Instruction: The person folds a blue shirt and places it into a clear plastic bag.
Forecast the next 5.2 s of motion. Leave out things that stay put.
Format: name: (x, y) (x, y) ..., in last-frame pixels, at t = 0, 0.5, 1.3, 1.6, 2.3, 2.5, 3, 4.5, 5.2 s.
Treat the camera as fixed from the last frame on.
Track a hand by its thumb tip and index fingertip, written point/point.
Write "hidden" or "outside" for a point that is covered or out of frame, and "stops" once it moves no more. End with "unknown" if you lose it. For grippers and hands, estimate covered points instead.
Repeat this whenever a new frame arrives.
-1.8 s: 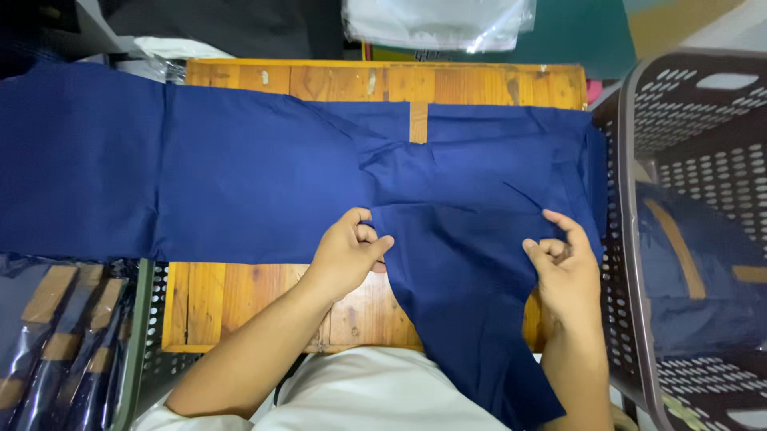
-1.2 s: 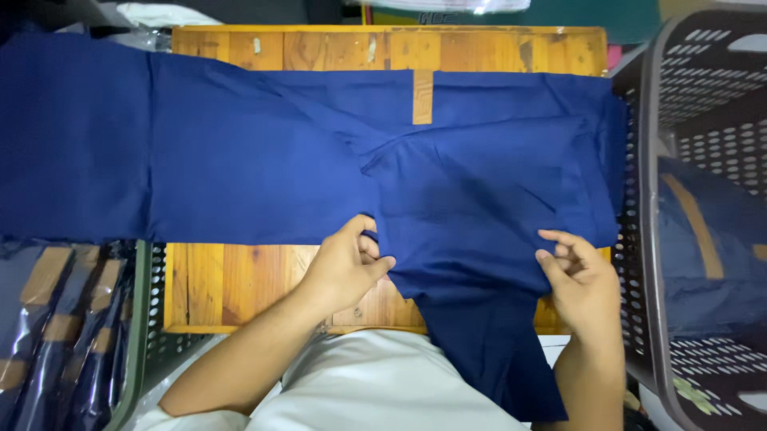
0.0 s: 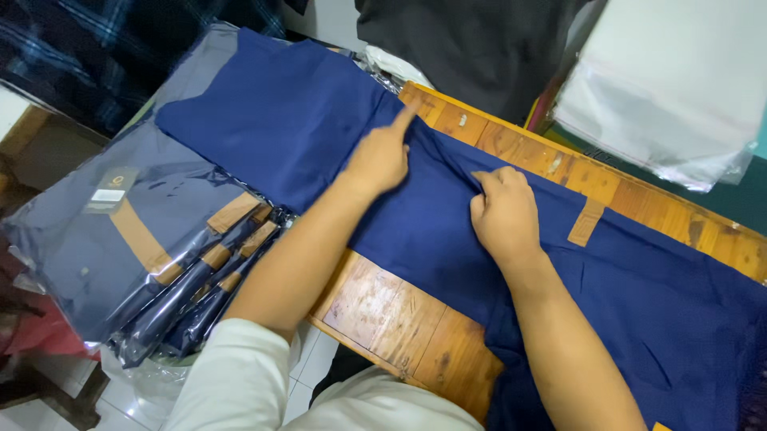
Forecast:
navy blue shirt with tan trim: (437, 221) (431, 223) (437, 206) (436, 206) (447, 225) (448, 223) (444, 222) (454, 220) (474, 233)
left hand: (405, 149)/(415, 105) (386, 145)/(390, 135) (326, 103)/(312, 86) (299, 121)/(276, 96) (428, 208)/(415, 166) (427, 197)/(407, 159) (404, 177)/(381, 139) (477, 296)/(478, 281) (497, 334)/(499, 312)
right hand: (483, 194)/(476, 177) (470, 221)/(456, 209) (441, 232)/(425, 215) (463, 242)/(457, 218) (583, 297)/(612, 267) (571, 293)/(604, 262) (588, 304)/(627, 271) (655, 393)/(687, 383) (648, 413)/(672, 400)

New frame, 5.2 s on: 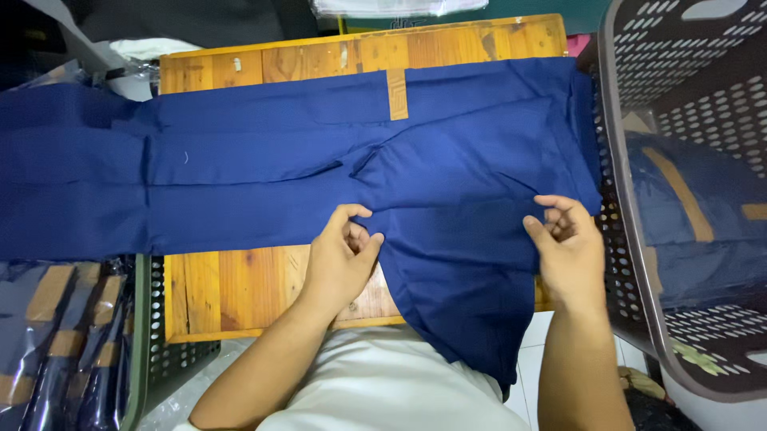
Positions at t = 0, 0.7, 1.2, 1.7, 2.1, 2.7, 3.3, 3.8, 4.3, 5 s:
navy blue shirt with tan trim: (306, 165) (301, 165) (289, 161) (287, 163) (283, 162) (268, 161) (287, 168) (290, 165) (294, 163) (303, 168)
left hand: (378, 239)/(369, 219) (370, 209)/(368, 188) (383, 178)/(373, 146) (377, 187)/(379, 182) (360, 129)/(363, 129) (369, 131)/(353, 86) (369, 118)/(371, 106) (359, 111)/(362, 100) (418, 150)/(410, 114) (409, 162)/(411, 117)
right hand: (531, 221)/(541, 199) (532, 197)/(541, 171) (540, 131)/(534, 128) (542, 159)/(539, 160) (524, 89)/(526, 85) (514, 80)/(518, 72) (518, 72)/(521, 59) (514, 69)/(518, 62) (456, 134)/(475, 96) (494, 128)/(515, 87)

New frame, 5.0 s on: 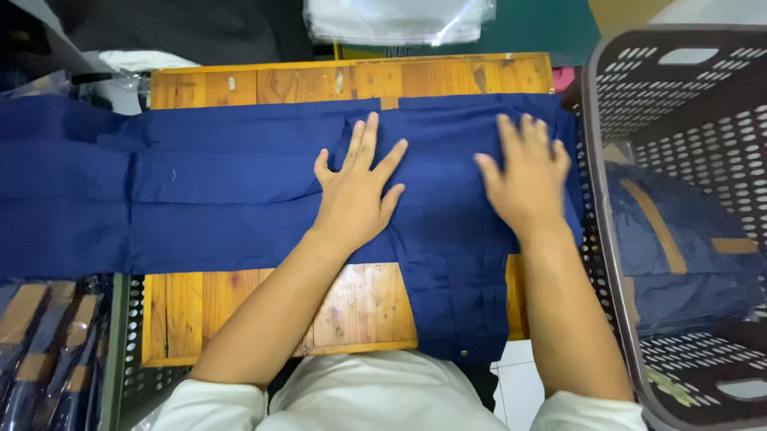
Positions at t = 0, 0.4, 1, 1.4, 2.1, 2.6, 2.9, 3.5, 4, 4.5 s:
navy blue shirt with tan trim: (294, 189) (301, 190) (299, 191) (301, 191) (306, 192) (307, 194) (304, 192) (299, 188) (303, 186) (310, 187)
left hand: (399, 188)/(402, 144) (384, 282)/(393, 248) (403, 272)/(403, 247) (400, 266)/(408, 247) (397, 262)/(411, 245) (399, 255)/(417, 240) (386, 238)/(418, 219) (393, 223)/(416, 204) (415, 273)/(443, 218) (440, 224)/(442, 210)
right hand: (482, 157)/(503, 119) (504, 265)/(517, 245) (493, 264)/(502, 241) (498, 260)/(507, 235) (472, 298)/(486, 274) (449, 302)/(453, 285) (418, 323)/(430, 295) (402, 283)/(419, 239) (424, 265)/(433, 238) (419, 271)/(431, 239)

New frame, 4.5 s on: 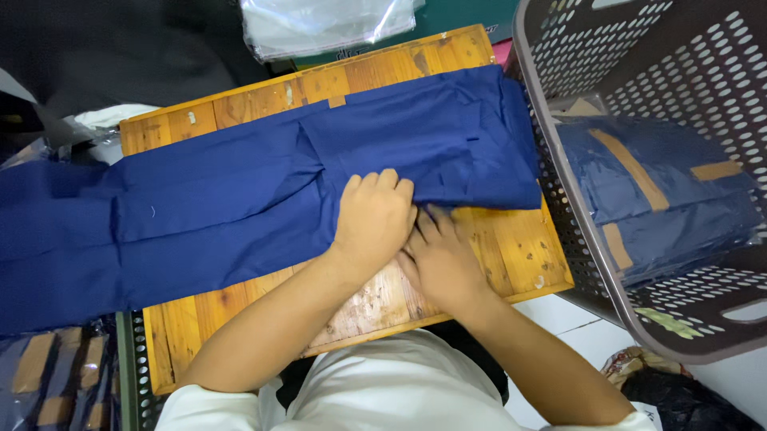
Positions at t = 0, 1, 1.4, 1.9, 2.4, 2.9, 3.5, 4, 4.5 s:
navy blue shirt with tan trim: (276, 194) (273, 191) (279, 189) (280, 194) (293, 186) (290, 190) (288, 192) (304, 189) (323, 183)
left hand: (405, 205)/(404, 191) (400, 185)/(399, 173) (415, 244)/(424, 212) (457, 260)/(471, 217) (393, 273)/(376, 267) (386, 268)/(378, 261) (377, 269)/(372, 276) (405, 266)/(409, 256) (508, 238)/(514, 197)
right hand: (399, 256)/(406, 223) (376, 216)/(389, 195) (432, 247)/(461, 253) (522, 216)/(559, 198) (466, 244)/(482, 241) (476, 235)/(487, 235) (493, 235)/(494, 235) (495, 227)/(501, 229) (516, 240)/(522, 214)

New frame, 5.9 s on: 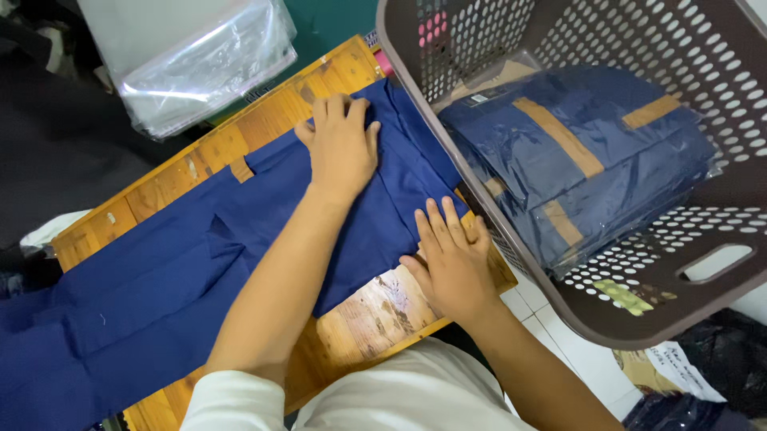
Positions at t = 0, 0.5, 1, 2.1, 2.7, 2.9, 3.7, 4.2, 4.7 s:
navy blue shirt with tan trim: (216, 261) (210, 265) (192, 280) (145, 298) (92, 325) (70, 347) (91, 325) (101, 316) (114, 312)
left hand: (376, 127)/(367, 106) (415, 220)/(400, 167) (311, 242)/(290, 199) (235, 305)/(207, 275) (64, 421)/outside (48, 429)/outside outside outside outside
right hand: (402, 258)/(417, 212) (407, 261)/(422, 211) (338, 216)/(327, 180) (219, 269)/(212, 230) (63, 370)/(53, 370) (23, 402)/(10, 403) (46, 406)/(30, 395) (47, 408)/(24, 405) (30, 320)/(82, 316)

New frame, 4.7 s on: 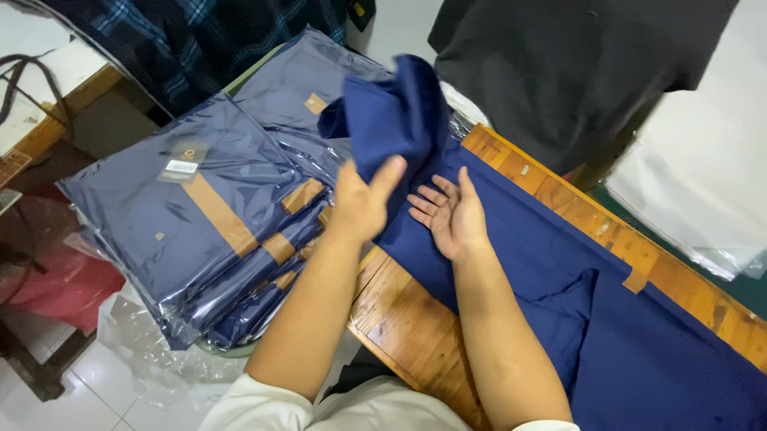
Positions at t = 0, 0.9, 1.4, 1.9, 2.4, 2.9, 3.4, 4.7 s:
navy blue shirt with tan trim: (521, 251) (555, 320) (566, 317) (576, 322) (569, 324) (572, 322) (568, 320) (578, 325)
left hand: (402, 159)/(396, 155) (536, 293)/(553, 302) (466, 302)/(467, 249) (481, 344)/(490, 328) (484, 337)/(482, 311) (473, 315)/(465, 309) (484, 319)/(475, 311) (543, 364)/(533, 363)
right hand: (463, 168)/(433, 178) (565, 270)/(572, 255) (610, 254)/(606, 264) (610, 258)/(639, 246) (583, 238)/(577, 241) (566, 239)/(576, 252) (565, 238)/(559, 232) (565, 239)/(566, 240)

